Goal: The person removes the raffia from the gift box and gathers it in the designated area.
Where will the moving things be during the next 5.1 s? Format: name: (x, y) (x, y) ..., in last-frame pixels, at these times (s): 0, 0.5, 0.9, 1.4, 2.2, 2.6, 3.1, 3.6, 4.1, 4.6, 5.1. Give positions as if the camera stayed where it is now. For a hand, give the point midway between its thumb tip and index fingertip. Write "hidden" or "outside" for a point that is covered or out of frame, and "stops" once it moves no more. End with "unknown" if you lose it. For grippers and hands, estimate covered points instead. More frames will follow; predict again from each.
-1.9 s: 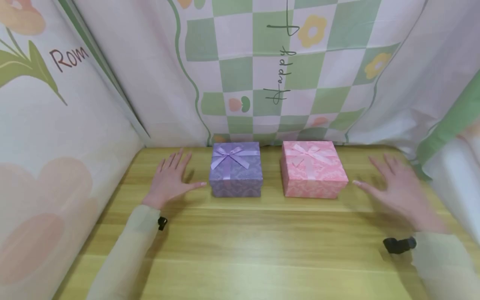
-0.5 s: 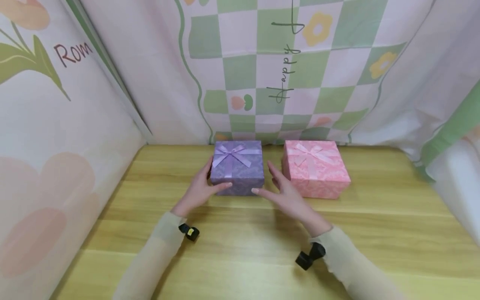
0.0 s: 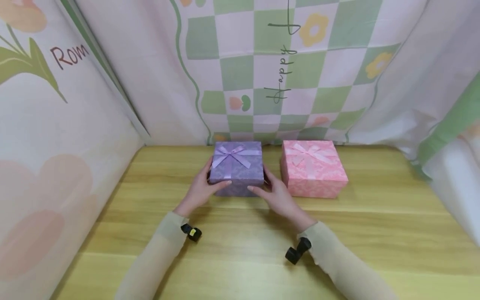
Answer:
purple gift box lid with bow: (236, 163) (238, 161) (239, 159) (240, 155) (221, 140) (214, 138) (210, 137) (205, 136) (205, 146) (191, 149) (174, 141)
left hand: (232, 167) (233, 166) (232, 163) (232, 158) (206, 142) (201, 144) (197, 144) (195, 147) (185, 146) (172, 149) (152, 148)
right hand: (267, 173) (269, 171) (270, 169) (271, 165) (256, 148) (250, 148) (244, 147) (245, 143) (241, 146) (226, 157) (208, 155)

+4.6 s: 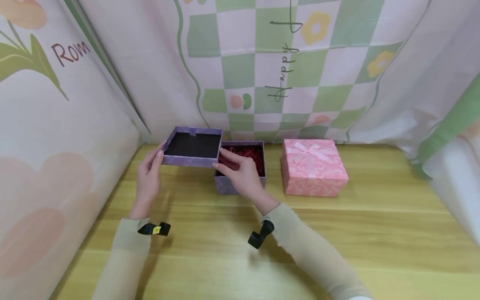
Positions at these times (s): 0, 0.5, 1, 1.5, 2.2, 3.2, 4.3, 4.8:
purple gift box lid with bow: (192, 147) (176, 139) (172, 155) (178, 165) stops
left hand: (173, 147) (153, 146) (152, 159) (160, 171) (155, 165) (186, 149) (261, 153) (263, 167)
right hand: (227, 155) (209, 153) (197, 175) (202, 183) (197, 183) (263, 159) (263, 161) unknown

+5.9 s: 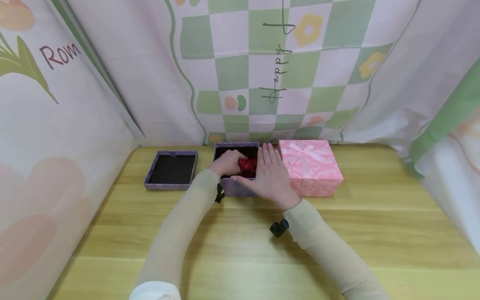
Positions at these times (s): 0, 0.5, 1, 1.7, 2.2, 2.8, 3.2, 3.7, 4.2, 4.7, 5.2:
bunch of red raffia: (247, 165) (241, 159) (240, 149) (243, 166) (238, 205) (230, 234) (229, 235) (226, 232) stops
left hand: (252, 168) (255, 153) (253, 135) (258, 154) (255, 196) (248, 224) (248, 224) (246, 211) (240, 195) (258, 165) (295, 148)

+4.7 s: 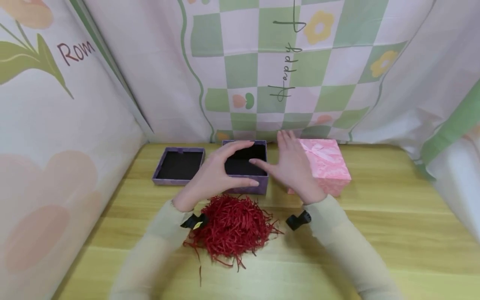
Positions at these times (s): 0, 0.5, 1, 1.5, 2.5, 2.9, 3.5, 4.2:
pink gift box lid with bow: (321, 160) (321, 160) (321, 160) (317, 160) (318, 160) (319, 158) (324, 152) (339, 143)
left hand: (266, 163) (303, 147) (311, 163) (311, 165) (306, 165) (307, 164) (312, 155) (319, 144)
right hand: (278, 146) (329, 141) (346, 155) (344, 165) (344, 165) (346, 164) (351, 157) (375, 145)

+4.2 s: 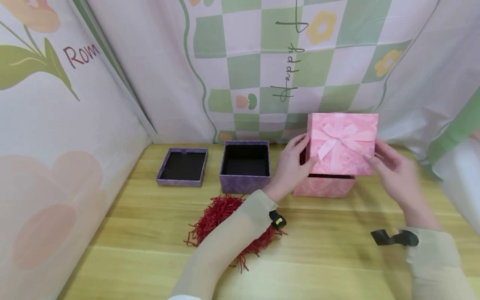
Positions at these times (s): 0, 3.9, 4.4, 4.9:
pink gift box lid with bow: (342, 143) (380, 180) stops
left hand: (322, 145) (378, 171) (328, 154) (318, 157)
right hand: (380, 146) (423, 185) unknown

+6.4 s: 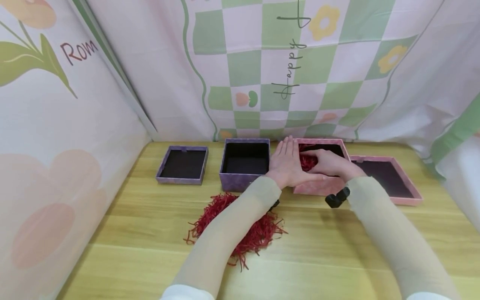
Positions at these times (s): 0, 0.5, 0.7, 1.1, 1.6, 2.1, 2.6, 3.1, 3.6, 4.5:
bunch of red raffia: (309, 163) (308, 163) (309, 163) (310, 160) (317, 158) (333, 150) (347, 160) (348, 201) (340, 233) (339, 231)
right hand: (313, 162) (315, 167) (315, 167) (316, 164) (323, 153) (341, 136) (357, 148) (353, 189) (338, 218) (339, 203)

